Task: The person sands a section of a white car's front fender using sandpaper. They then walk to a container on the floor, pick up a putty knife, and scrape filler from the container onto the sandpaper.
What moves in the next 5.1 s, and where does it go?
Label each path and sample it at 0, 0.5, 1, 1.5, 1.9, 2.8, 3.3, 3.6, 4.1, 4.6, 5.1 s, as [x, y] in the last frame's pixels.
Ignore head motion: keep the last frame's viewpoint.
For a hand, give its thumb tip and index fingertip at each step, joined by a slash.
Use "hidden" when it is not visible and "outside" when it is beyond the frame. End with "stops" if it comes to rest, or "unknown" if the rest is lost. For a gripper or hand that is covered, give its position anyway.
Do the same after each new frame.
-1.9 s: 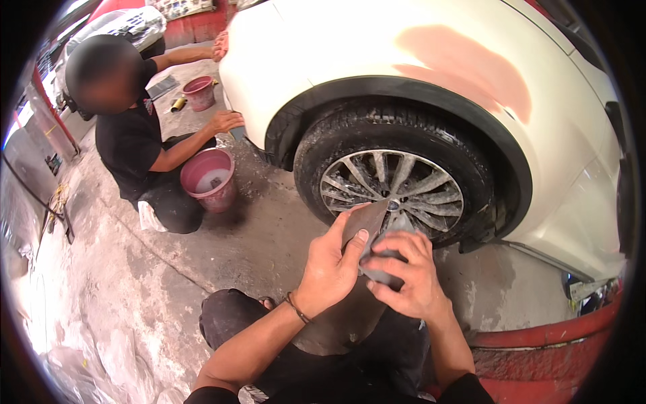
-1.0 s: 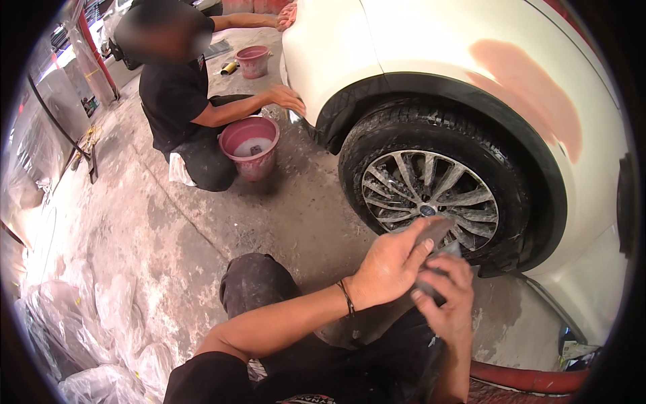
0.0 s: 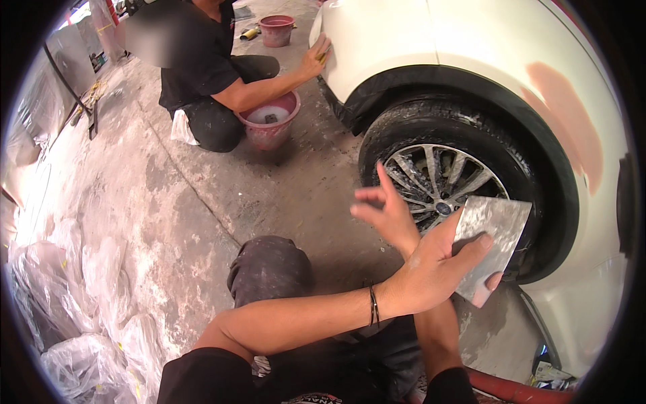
metal putty spreader: [491, 245] [495, 231] [466, 229] [447, 223] [451, 236] [451, 215] [442, 215] [443, 210] [467, 231] [450, 215] [464, 233]
metal putty spreader: [473, 283] [477, 280] [480, 278] [436, 281] [465, 281] [470, 267] [487, 250] [472, 254] [479, 263] [469, 269] [463, 269]
left hand: [488, 243]/[494, 216] [478, 296]/[471, 252] [461, 246]/[458, 228] [448, 215]/[442, 194] [455, 225]/[453, 213] [455, 203]/[453, 194] [447, 203]/[449, 191] [446, 202]/[447, 187] [465, 237]/[466, 227] [448, 200]/[449, 196] [460, 232]/[463, 217]
right hand: [353, 210]/[381, 165] [348, 182]/[370, 146] [481, 284]/[488, 264] [415, 301]/[421, 285] [439, 294]/[459, 272] [445, 284]/[466, 263] [463, 273]/[472, 259] [454, 280]/[466, 257] [465, 278]/[474, 259] [449, 296]/[466, 271] [444, 284]/[453, 265]

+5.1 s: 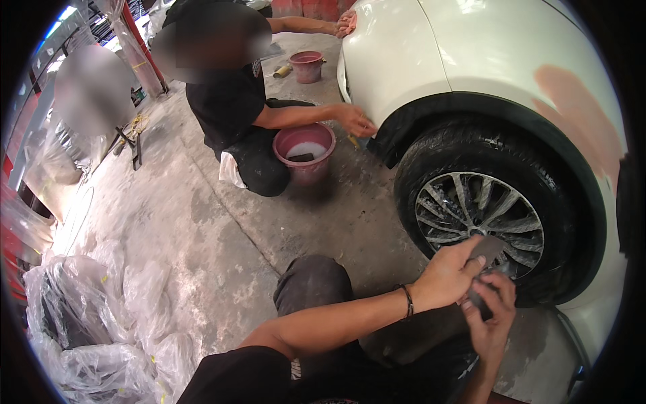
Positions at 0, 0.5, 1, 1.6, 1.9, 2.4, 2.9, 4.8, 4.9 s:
metal putty spreader: [486, 255] [468, 235] [480, 251] [469, 242] [465, 245] [459, 258] [466, 292] [433, 280] [432, 279]
metal putty spreader: [487, 291] [482, 288] [477, 296] [510, 284] [496, 281] [479, 307] [475, 316] [561, 183] [555, 186]
left hand: [481, 255]/[485, 239] [471, 224]/[471, 216] [480, 244]/[482, 228] [472, 230]/[473, 218] [473, 235]/[475, 222] [461, 249]/[460, 236] [466, 295]/[468, 281] [433, 281]/[436, 271] [433, 279]/[436, 269]
right hand: [468, 307]/[477, 288] [454, 315]/[472, 288] [454, 318]/[461, 300] [490, 305]/[502, 286] [476, 305]/[485, 289] [457, 324]/[470, 306] [450, 330]/[459, 315] [538, 182]/[554, 165] [534, 185]/[550, 168]

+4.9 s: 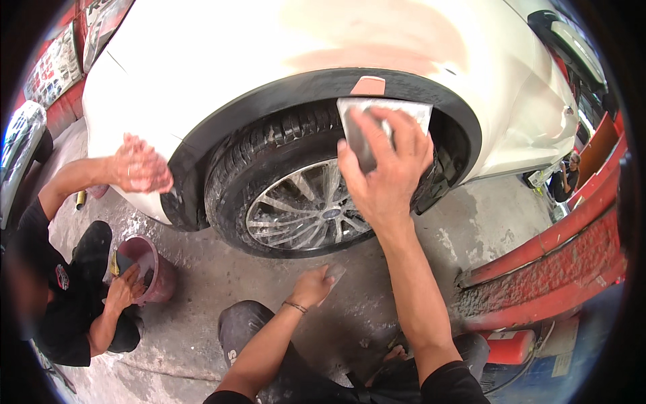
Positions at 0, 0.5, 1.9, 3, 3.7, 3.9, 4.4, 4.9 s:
metal putty spreader: [333, 278] [335, 275] [330, 262] [331, 254] stops
metal putty spreader: [382, 129] [387, 137] [382, 259] [404, 140] [418, 113] [412, 108] [397, 111] [391, 124]
left hand: [334, 279]/[328, 266] [334, 277]/[328, 263] [329, 259]/[328, 247] stops
right hand: [353, 148]/[361, 116] [360, 153]/[367, 121] [378, 291]/[369, 271] [377, 150]/[398, 119] [386, 128]/[410, 92] [376, 125]/[400, 90] [362, 131]/[379, 96] [355, 143]/[365, 111]

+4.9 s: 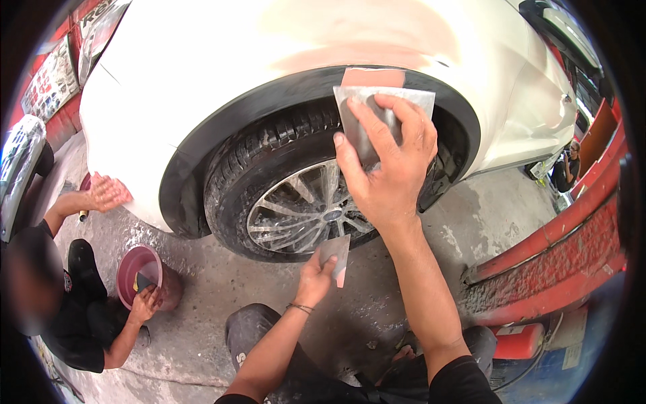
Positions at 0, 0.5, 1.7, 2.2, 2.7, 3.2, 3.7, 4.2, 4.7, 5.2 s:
metal putty spreader: [336, 258] [337, 257] [332, 261] [307, 244] [338, 255] [331, 253] [335, 253] [334, 254] [334, 255] [329, 264]
metal putty spreader: [382, 119] [383, 120] [372, 268] [365, 278] [381, 123] [366, 125] [372, 111] [361, 107] [397, 114] [322, 143]
left hand: [333, 257]/[327, 246] [334, 257]/[330, 245] [326, 257]/[331, 245] [304, 248]/[301, 235] [335, 253]/[326, 241] stops
right hand: [346, 142]/[353, 108] [352, 142]/[359, 108] [372, 297]/[359, 279] [361, 304]/[351, 287] [346, 149]/[355, 113] [337, 146]/[335, 112] [335, 136]/[335, 103] [325, 130]/[322, 100] [365, 126]/[384, 92] [295, 159]/[305, 123]

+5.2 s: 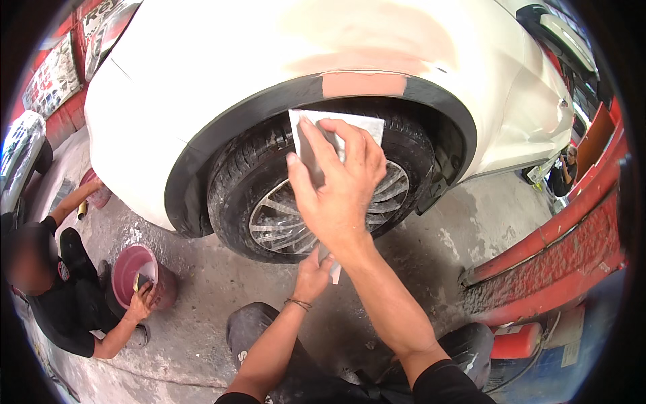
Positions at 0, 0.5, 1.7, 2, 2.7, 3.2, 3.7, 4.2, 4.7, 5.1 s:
metal putty spreader: [332, 265] [336, 256] [339, 256] [338, 256] [337, 256] [337, 256] [341, 256] [341, 254] [322, 252] [336, 261]
metal putty spreader: [333, 143] [389, 112] [385, 118] [385, 102] [416, 111] [398, 133] [418, 120] [350, 281] [388, 253] [366, 273]
left hand: [334, 256]/[329, 243] [334, 254]/[328, 241] [337, 254]/[331, 243] [337, 254]/[330, 243] [336, 254]/[332, 242] [336, 254]/[332, 242] [338, 254]/[334, 243] [332, 250]/[338, 244] [315, 248]/[316, 237] [332, 258]/[329, 246]
right hand: [306, 158]/[317, 124] [349, 129]/[360, 96] [352, 139]/[359, 106] [348, 125]/[357, 90] [382, 128]/[405, 95] [371, 147]/[391, 115] [387, 132]/[409, 104] [350, 306]/[338, 285] [386, 272]/[378, 253] [360, 297]/[350, 280]

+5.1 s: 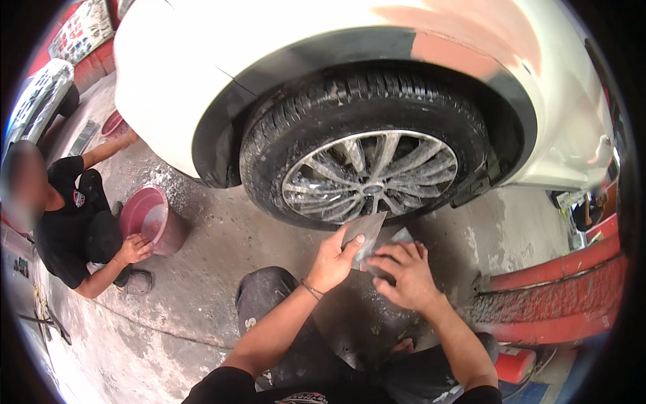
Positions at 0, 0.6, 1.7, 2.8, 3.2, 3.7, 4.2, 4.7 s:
metal putty spreader: [363, 237] [364, 231] [371, 231] [369, 231] [367, 230] [352, 221] [347, 212] [342, 215]
metal putty spreader: [392, 257] [457, 126] [434, 100] [464, 85] [419, 127] [394, 238] [510, 106] [392, 146]
left hand: [361, 235]/[359, 220] [362, 228]/[352, 214] [371, 229]/[361, 214] [368, 229]/[359, 215] [365, 226]/[360, 213] [340, 213]/[348, 204] [338, 208]/[341, 199] [333, 210]/[334, 200]
right hand: [380, 281]/[375, 261] [417, 146]/[433, 108] [394, 115]/[400, 80] [423, 94]/[443, 58] [377, 143]/[386, 111] [385, 259]/[381, 233] [488, 100]/[513, 86] [360, 165]/[368, 136]

